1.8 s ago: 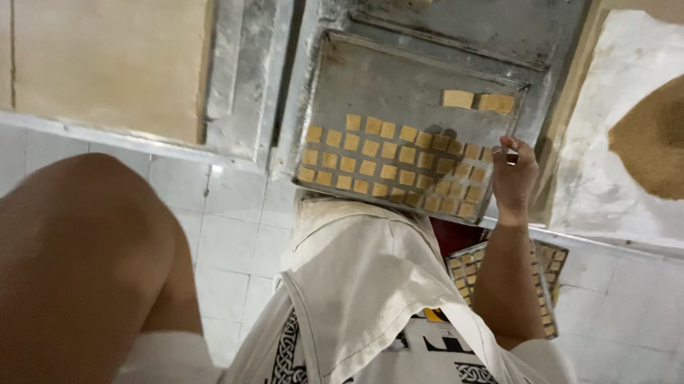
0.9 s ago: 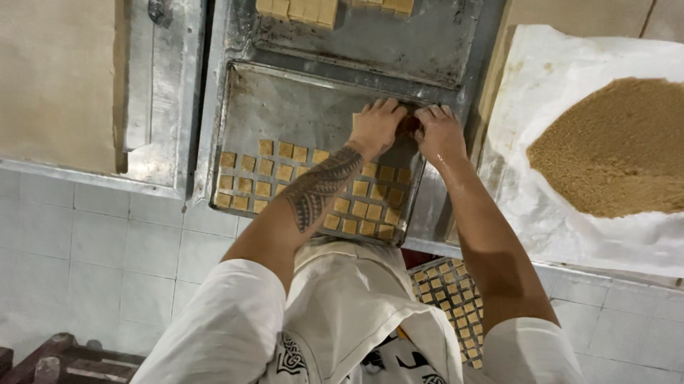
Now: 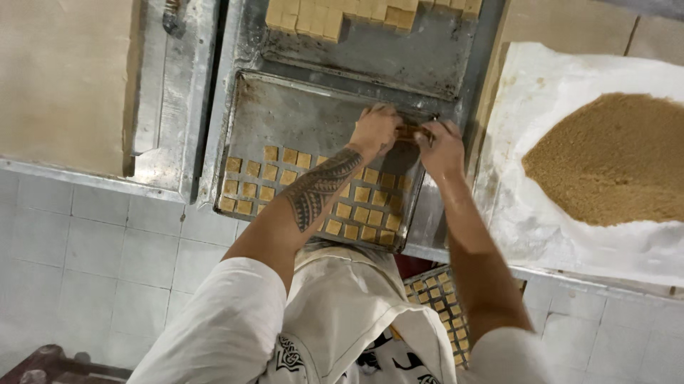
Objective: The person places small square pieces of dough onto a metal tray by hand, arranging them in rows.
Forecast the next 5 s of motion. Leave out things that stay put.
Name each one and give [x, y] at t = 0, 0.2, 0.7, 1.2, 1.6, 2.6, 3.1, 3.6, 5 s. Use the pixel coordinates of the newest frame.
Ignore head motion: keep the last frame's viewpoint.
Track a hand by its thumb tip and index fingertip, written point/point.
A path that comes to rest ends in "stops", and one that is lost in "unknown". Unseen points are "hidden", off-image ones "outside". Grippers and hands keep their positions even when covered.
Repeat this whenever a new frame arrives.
square dough piece: [402, 131] [399, 130] [331, 159] [280, 155] [245, 153] stops
square dough piece: [416, 134] [414, 137] [344, 159] hidden hidden [257, 153] stops
square dough piece: hidden hidden hidden hidden hidden hidden [373, 134] [404, 151] hidden
left hand: [396, 133]/[397, 128] [399, 123]/[393, 124] [344, 145]/[347, 147] [279, 145]/[279, 137] [278, 159]/[282, 138] [368, 139]/[377, 123] [360, 127]/[359, 122] [389, 158]/[393, 145] [362, 131]/[366, 115]
right hand: [421, 138]/[426, 130] [418, 143]/[424, 142] [367, 148]/[367, 150] [303, 145]/[304, 139] [302, 161]/[302, 139] [398, 145]/[392, 127] [389, 132]/[386, 124] [411, 165]/[417, 148] [389, 139]/[387, 118]

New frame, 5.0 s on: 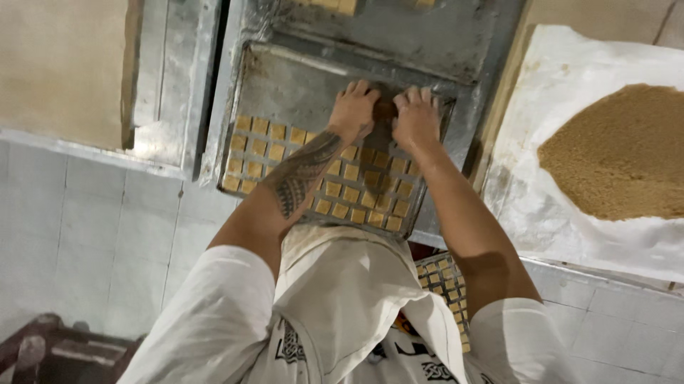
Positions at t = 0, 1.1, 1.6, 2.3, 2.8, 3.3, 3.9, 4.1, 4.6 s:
square dough piece: hidden hidden hidden [430, 115] hidden hidden [354, 133] stops
square dough piece: hidden hidden hidden [441, 118] hidden hidden [369, 139] stops
left hand: [369, 113]/[374, 96] [378, 130]/[386, 110] [403, 127]/[415, 109] [410, 118]/[402, 118] [334, 129]/[337, 121] [339, 132]/[346, 113] [408, 130]/[417, 117] [402, 129]/[411, 117] [404, 124]/[403, 119]
right hand: [398, 122]/[397, 100] [418, 134]/[427, 116] [430, 124]/[431, 118] [423, 117]/[421, 126] [361, 128]/[365, 123] [365, 145]/[373, 122] [434, 135]/[436, 123] [433, 137]/[433, 124] [433, 129]/[433, 121]

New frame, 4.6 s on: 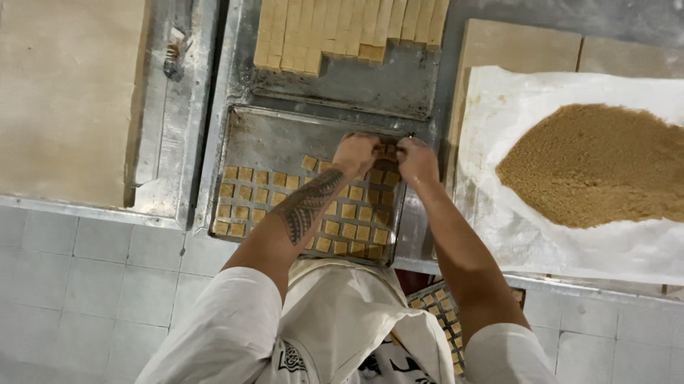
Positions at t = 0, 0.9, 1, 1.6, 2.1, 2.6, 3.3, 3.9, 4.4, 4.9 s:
square dough piece: [379, 150] hidden hidden hidden [292, 144] stops
square dough piece: [392, 151] [312, 148] stops
square dough piece: hidden hidden hidden hidden hidden [407, 140] [281, 144] [276, 130] hidden hidden
square dough piece: hidden hidden hidden hidden hidden [417, 141] [408, 139] [418, 134] [324, 132] [297, 141]
left hand: [376, 152]/[375, 148] [307, 164]/[312, 139] [311, 162]/[315, 138] [335, 161]/[341, 139] [395, 153]/[400, 142] [392, 154]/[393, 144] [283, 133]/[278, 145] [292, 142]/[296, 129] [292, 157]/[295, 136] [293, 152]/[298, 130]
right hand: [402, 154]/[402, 146] [330, 161]/[336, 141] [333, 162]/[339, 142] [370, 166]/[375, 147] [419, 156]/[419, 141] [420, 154]/[415, 144] [414, 146]/[419, 135] [431, 145]/[431, 132] [352, 140]/[357, 129] [319, 156]/[319, 134]

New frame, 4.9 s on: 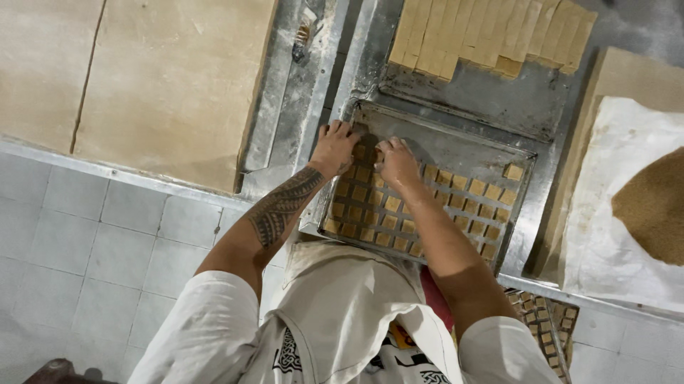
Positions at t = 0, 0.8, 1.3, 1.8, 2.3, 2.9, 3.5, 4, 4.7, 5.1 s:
square dough piece: [379, 156] [349, 146] stops
square dough piece: [514, 172] [507, 164] [512, 175] [489, 164] hidden hidden hidden hidden hidden [478, 181]
stack of dough squares: hidden hidden hidden hidden hidden [509, 76] [501, 86] [498, 95] [502, 87] [480, 122]
left hand: [349, 157]/[358, 136] [440, 170]/[444, 155] [441, 166]/[454, 146] [431, 168]/[444, 148] [443, 162]/[441, 142] [309, 189]/[310, 183] [295, 179]/[299, 175] [304, 181]/[308, 180] [310, 192]/[312, 190] [328, 191]/[330, 188]
right hand: [376, 165]/[379, 143] [484, 162]/[485, 158] [482, 168]/[485, 162] [464, 171]/[468, 151] [481, 138]/[485, 137] [504, 58]/[506, 66] [514, 66]/[510, 73] [510, 80]/[507, 86] [505, 72]/[511, 69] [482, 119]/[483, 112]

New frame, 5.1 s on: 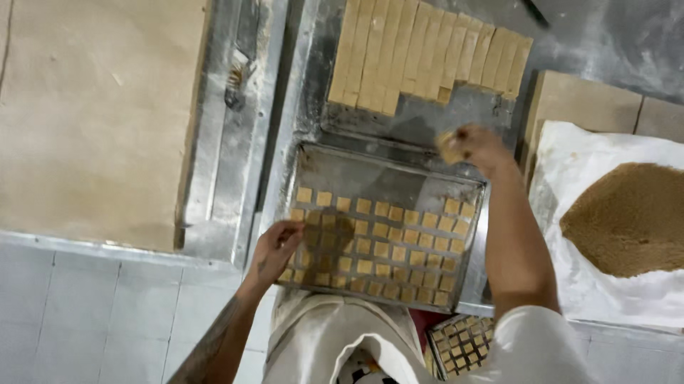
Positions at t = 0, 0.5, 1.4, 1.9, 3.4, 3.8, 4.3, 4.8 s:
stack of dough squares: [450, 147] [417, 204] [426, 211] [429, 195] stops
square dough piece: hidden hidden [404, 200] [361, 199] hidden [302, 182] stops
square dough piece: hidden hidden hidden [373, 202] hidden [325, 192] stops
square dough piece: hidden hidden hidden hidden hidden [426, 206] [363, 196] [314, 162]
square dough piece: hidden hidden hidden hidden hidden hidden [373, 197] [331, 167]
left hand: [300, 235]/[302, 229] [391, 206]/[390, 194] [394, 192]/[391, 191] [355, 189]/[360, 193] [336, 190]/[340, 168] [396, 201]/[389, 197] [348, 183]/[349, 185] [310, 163]/[316, 152]
right hand: [451, 146]/[452, 137] [422, 191]/[417, 185] [424, 212]/[425, 206] [369, 191]/[367, 194] [399, 188]/[402, 173] [410, 194]/[411, 189] [364, 177]/[365, 182] [333, 166]/[336, 154]

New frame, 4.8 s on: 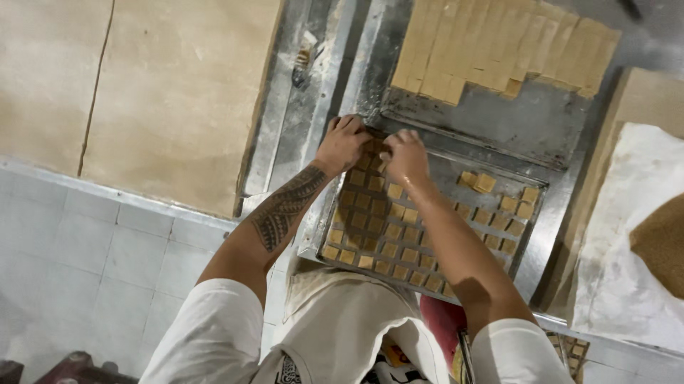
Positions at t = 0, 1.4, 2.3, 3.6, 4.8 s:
stack of dough squares: [484, 183] hidden [471, 193] hidden [481, 193]
square dough piece: [367, 140] [373, 155] stops
square dough piece: [382, 147] [393, 162] stops
square dough piece: hidden [474, 201] [401, 174] hidden [429, 191]
square dough piece: hidden hidden [447, 191] [446, 186] [469, 204]
left hand: [361, 148]/[368, 138] [435, 193]/[445, 181] [391, 161]/[394, 155] [406, 181]/[412, 173] [391, 181]/[398, 165]
right hand: [382, 153]/[387, 142] [465, 197]/[468, 189] [457, 193]/[455, 195] [439, 182]/[443, 174] [479, 215]/[486, 203]

